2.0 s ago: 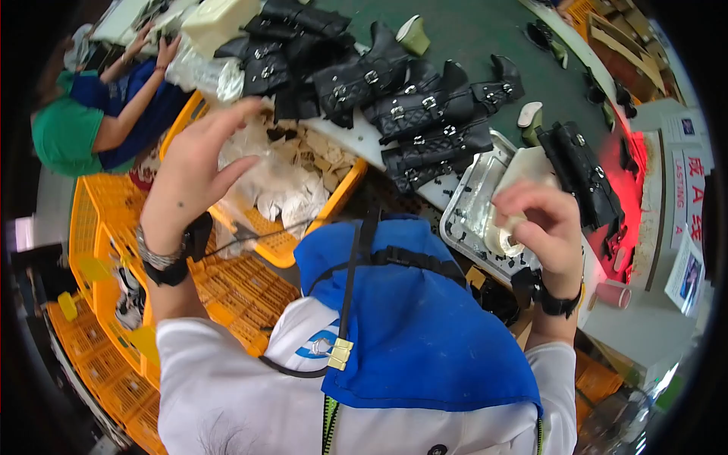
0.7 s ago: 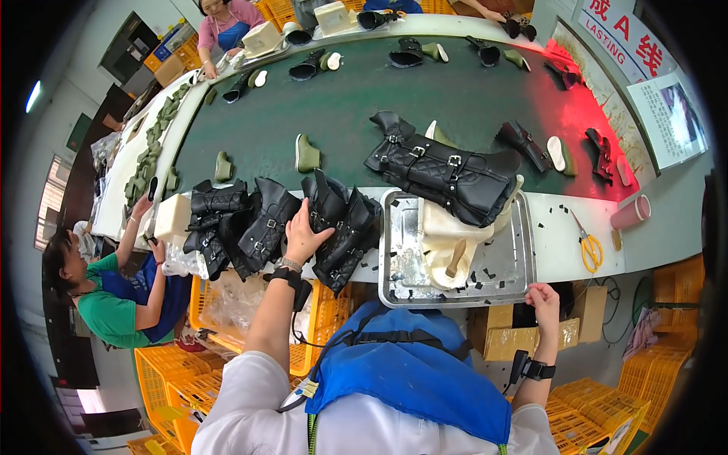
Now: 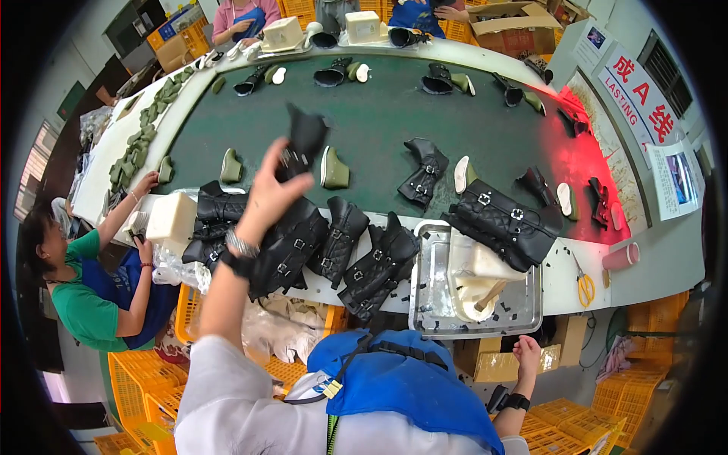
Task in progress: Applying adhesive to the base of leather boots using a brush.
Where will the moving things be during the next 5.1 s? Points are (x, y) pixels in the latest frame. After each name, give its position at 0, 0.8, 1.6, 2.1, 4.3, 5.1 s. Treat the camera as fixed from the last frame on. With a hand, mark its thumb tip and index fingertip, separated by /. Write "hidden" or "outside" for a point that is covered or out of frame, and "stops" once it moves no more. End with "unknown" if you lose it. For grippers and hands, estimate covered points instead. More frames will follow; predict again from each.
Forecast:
black buckled leather boot upper: (301, 142) (285, 156) (307, 156) stops
black buckled leather boot upper: (290, 246) (290, 246) (290, 246) (305, 208) (431, 295) (418, 274)
left hand: (309, 182)/(287, 144) (294, 162)/(289, 149) (301, 277)/(282, 248) (319, 227)/(297, 199) (403, 338)/(420, 274) (395, 326)/(402, 252)
right hand: (522, 339)/(520, 338) (501, 375)/(499, 377) (468, 344)/(465, 346) (460, 359)/(459, 360) unknown

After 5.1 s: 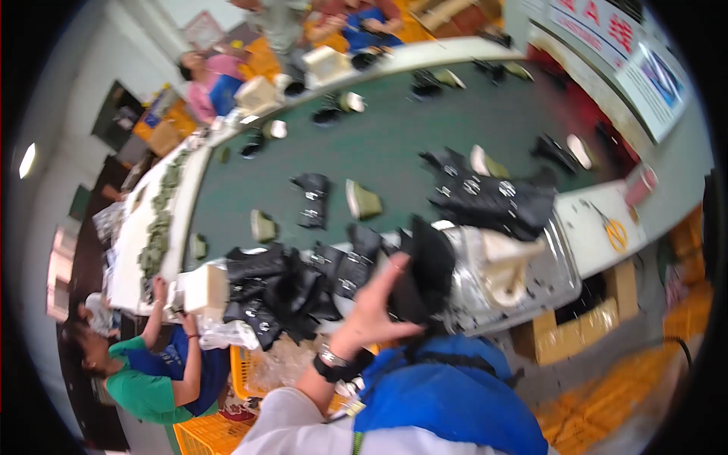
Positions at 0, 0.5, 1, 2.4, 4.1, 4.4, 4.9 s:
black buckled leather boot upper: (421, 273) (424, 304) (409, 291) (444, 306) (451, 277) (441, 265) (447, 277)
wooden-handled glue brush: (511, 276) (510, 267) (527, 275) (521, 286) (511, 284) (506, 295) (509, 264)
left hand: (418, 326)/(401, 258) (397, 342)/(415, 297) (386, 321)/(414, 293) (410, 335)/(446, 300) (429, 316)/(438, 264) (426, 301)/(427, 256) (427, 312)/(437, 268)
right hand: (697, 274)/(698, 265) (512, 271)/(521, 255) (523, 271)/(527, 271) (508, 288)/(510, 282) (503, 284)/(505, 281) (495, 297)/(495, 295) (498, 265)/(501, 260)

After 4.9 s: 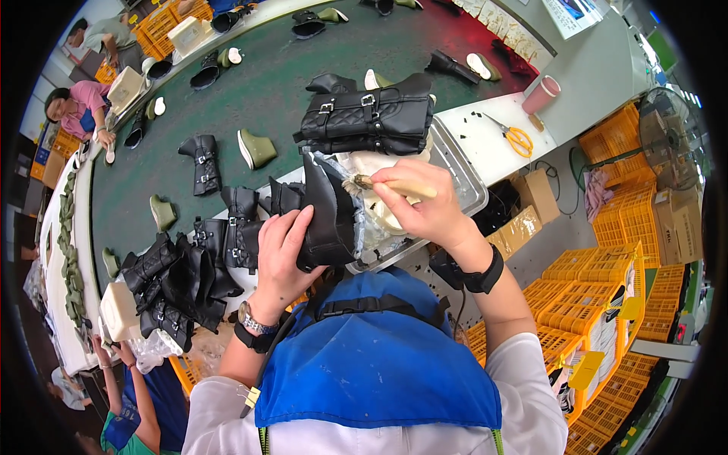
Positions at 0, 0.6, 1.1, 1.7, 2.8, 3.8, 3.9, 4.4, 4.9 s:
black buckled leather boot upper: (328, 216) (279, 208) (306, 193) (284, 196) (321, 243) (328, 250) (326, 248) (329, 250) (225, 221)
wooden-handled glue brush: (389, 185) (399, 202) (382, 227) (441, 177) (452, 171) (391, 211) (393, 208) (376, 199) (470, 200)
left hand: (319, 261)/(310, 208) (285, 225)/(265, 201) (298, 233)/(285, 195) (291, 249)/(260, 199) (276, 219)/(314, 231) (293, 244)/(324, 230) (293, 257)/(322, 232) (294, 256)/(319, 232) (189, 227)/(233, 204)
right hand: (378, 189)/(382, 183) (393, 203)/(383, 203) (369, 228)/(370, 217) (432, 176)/(426, 170) (450, 167)/(442, 169) (382, 216)/(389, 210) (384, 216)/(391, 210) (359, 205)/(359, 195) (472, 192)/(465, 192)

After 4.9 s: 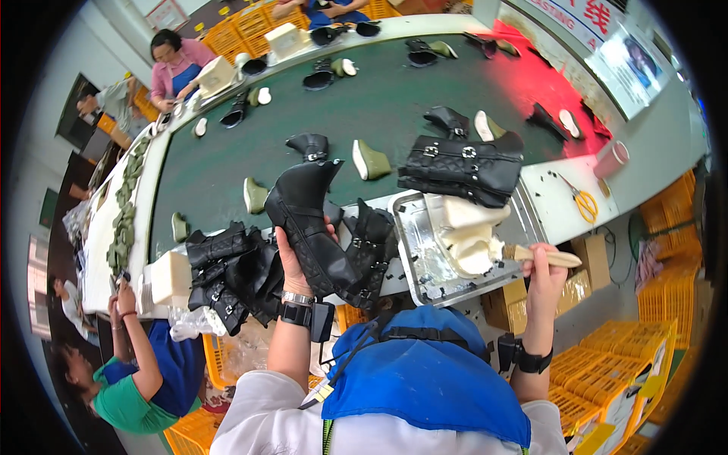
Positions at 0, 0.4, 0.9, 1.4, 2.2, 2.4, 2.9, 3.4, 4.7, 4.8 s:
black buckled leather boot upper: (311, 227) (305, 237) (259, 213) (236, 193) (218, 175) (215, 172) (209, 165) (220, 186) (225, 202) (225, 202)
wooden-handled glue brush: (535, 255) (517, 245) (480, 231) (494, 242) (500, 255) (499, 256) (494, 254) (489, 259) (510, 245) (509, 246)
left hand: (274, 225)/(321, 214) (303, 232)/(292, 207) (237, 224)/(256, 198) (220, 202)/(240, 186) (195, 167)/(191, 161) (197, 165)/(196, 161) (205, 174)/(203, 166) (225, 202)/(215, 188) (329, 398)/(333, 377) (330, 398)/(338, 376)
right hand: (538, 248)/(532, 247) (511, 240)/(506, 234) (477, 230)/(469, 221) (489, 243)/(485, 236) (496, 254)/(492, 247) (494, 252)/(491, 248) (493, 255)/(491, 252) (489, 261)/(489, 256) (506, 245)/(502, 237) (504, 245)/(499, 237)

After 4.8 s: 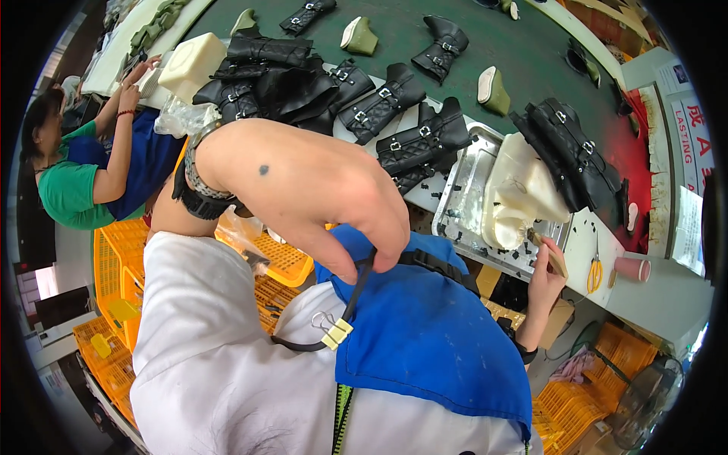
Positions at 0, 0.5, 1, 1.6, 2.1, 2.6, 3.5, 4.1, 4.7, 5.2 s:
wooden-handled glue brush: (547, 251) (546, 244) (542, 242) (528, 233) (527, 226) stops
left hand: (340, 291)/(363, 265) (314, 348)/(371, 329) (304, 315)/(346, 297) (338, 287)/(371, 256) (323, 296)/(349, 291) (322, 304)/(323, 282) (331, 286)/(333, 260) (336, 291)/(338, 282) (331, 264)/(335, 256) (322, 268)/(317, 258)
right hand: (545, 246)/(544, 237) (542, 239)/(541, 233) (536, 238)/(536, 234) (522, 239)/(524, 238) (491, 309)/(482, 294) (380, 280)/(369, 261) (365, 297)/(346, 287) (371, 297)/(363, 291) (430, 397)/(406, 335) (384, 356)/(386, 345)

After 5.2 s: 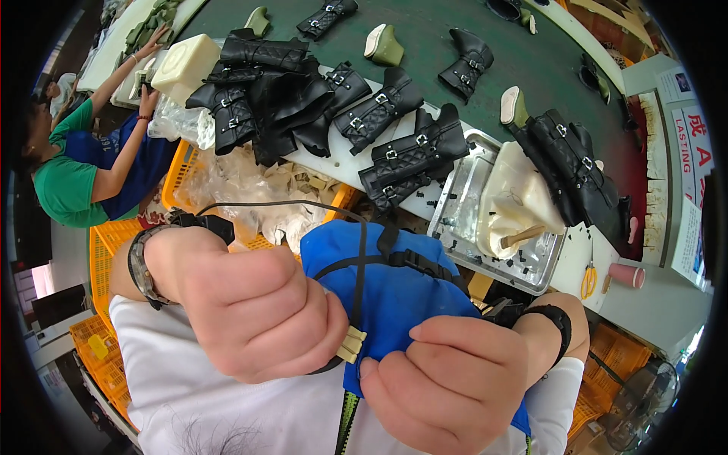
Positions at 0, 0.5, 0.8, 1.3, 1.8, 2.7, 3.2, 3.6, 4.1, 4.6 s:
black buckled leather boot upper: (379, 109) (379, 109) (379, 109) (379, 109) (379, 109) (379, 109) (379, 109) (379, 109) (395, 100) (406, 84)
left hand: (320, 300)/(314, 290) (312, 309)/(313, 297) (313, 315)/(317, 307) (311, 117)/(318, 93) (372, 174)/(377, 155) (379, 265)/(379, 267) (366, 260)/(372, 247) (357, 233)/(349, 230) (389, 122)/(390, 85) (389, 125)/(385, 70)
right hand: (379, 385)/(382, 379) (382, 387)/(376, 371) (385, 404)/(377, 387) (524, 262)/(525, 255) (475, 314)/(476, 309) (468, 330)/(464, 321) (469, 349)/(467, 338) (453, 355)/(453, 345) (438, 359)/(442, 352) (431, 359)/(433, 351)

